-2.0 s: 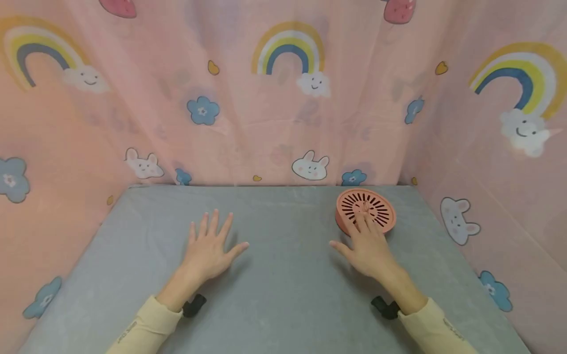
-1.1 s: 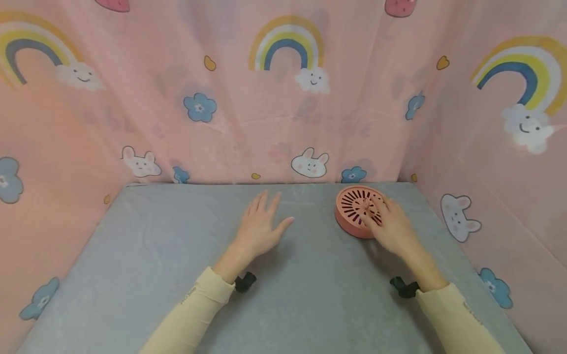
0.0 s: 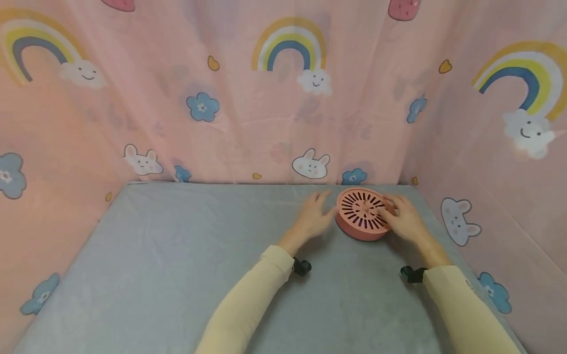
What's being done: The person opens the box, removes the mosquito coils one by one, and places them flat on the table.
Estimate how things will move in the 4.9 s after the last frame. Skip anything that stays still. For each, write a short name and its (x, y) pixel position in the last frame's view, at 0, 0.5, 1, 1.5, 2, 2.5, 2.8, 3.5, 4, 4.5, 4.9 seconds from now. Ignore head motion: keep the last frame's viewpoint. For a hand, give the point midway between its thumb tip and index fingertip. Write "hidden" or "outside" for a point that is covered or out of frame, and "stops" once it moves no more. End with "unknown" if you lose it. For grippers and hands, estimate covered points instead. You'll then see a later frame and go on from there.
round pink box base: (364, 218) (365, 218) (362, 217) (349, 217) (329, 211) (307, 210) (293, 212) (279, 222) stops
round pink slotted lid: (365, 210) (366, 210) (363, 210) (349, 209) (330, 204) (307, 202) (293, 204) (279, 214) stops
left hand: (341, 198) (353, 204) (351, 205) (338, 202) (318, 198) (296, 197) (282, 200) (268, 210) stops
right hand: (387, 201) (385, 204) (382, 203) (370, 203) (353, 198) (332, 197) (318, 199) (303, 210) (304, 209) (302, 201) (290, 203)

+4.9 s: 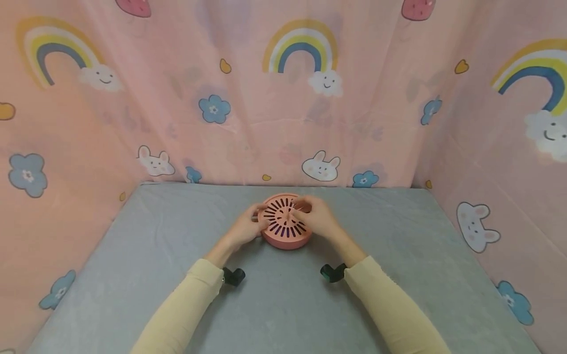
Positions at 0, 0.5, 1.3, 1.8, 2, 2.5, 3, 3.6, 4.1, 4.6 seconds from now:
round pink slotted lid: (287, 217) (287, 217) (292, 214) (312, 209) (321, 206) (332, 199) (332, 205) stops
right hand: (300, 205) (292, 208) (300, 206) (320, 199) (329, 196) (341, 189) (341, 195) (347, 197) (335, 192) (313, 195)

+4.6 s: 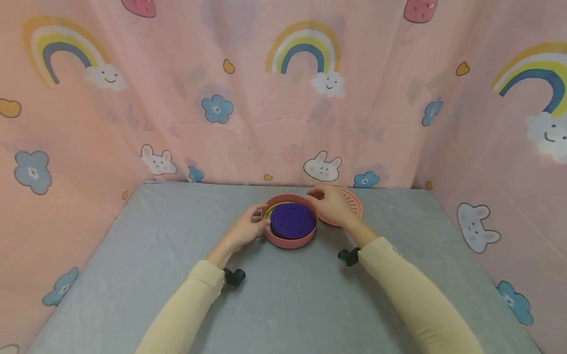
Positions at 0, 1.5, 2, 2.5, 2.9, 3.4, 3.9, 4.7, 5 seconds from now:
purple mosquito coil: (292, 221) (292, 219) (293, 218) (293, 218) (303, 215) (327, 211) (358, 209) (385, 215) (386, 219)
right hand: (314, 195) (292, 203) (301, 200) (310, 203) (321, 201) (347, 200) (379, 199) (407, 207) (406, 212)

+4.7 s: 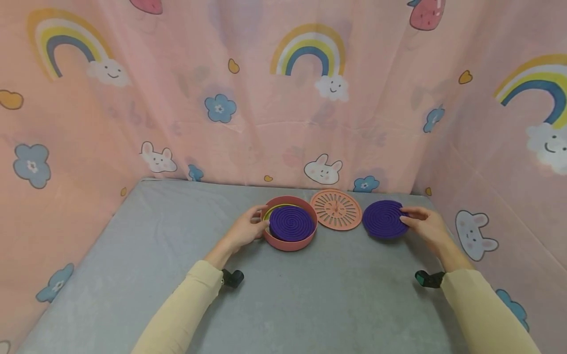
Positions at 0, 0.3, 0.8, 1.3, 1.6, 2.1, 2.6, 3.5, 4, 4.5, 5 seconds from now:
right hand: (407, 212) (406, 216) (410, 221) (401, 217) (384, 213) (354, 208) (328, 203) (297, 205) (292, 207) (291, 210) (295, 204)

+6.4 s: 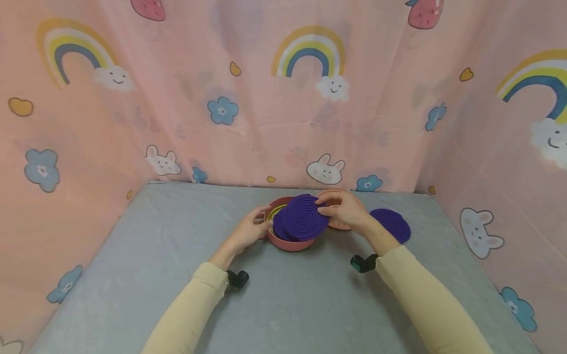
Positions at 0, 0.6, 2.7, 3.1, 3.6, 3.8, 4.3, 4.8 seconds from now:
purple mosquito coil: (306, 217) (338, 218) (439, 252) stops
right hand: (325, 206) (358, 209) (457, 250) (465, 246) (428, 229) (409, 222) (376, 214) (351, 206)

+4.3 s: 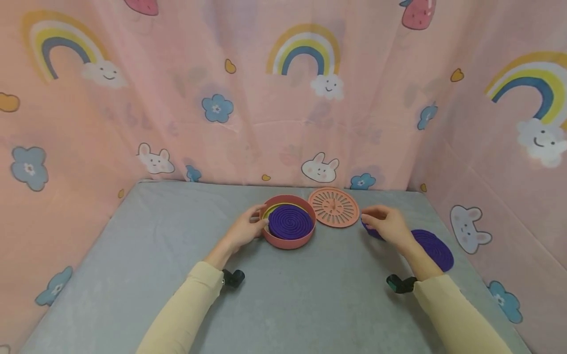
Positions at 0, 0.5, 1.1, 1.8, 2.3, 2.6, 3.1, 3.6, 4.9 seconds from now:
purple mosquito coil: (291, 222) (291, 222) (291, 222) (290, 223) (291, 223) (289, 223) (290, 221) (290, 221) (328, 214)
right hand: (369, 212) (345, 204) (318, 201) (294, 201) (290, 207) (290, 208) (294, 204) (300, 206) (347, 200)

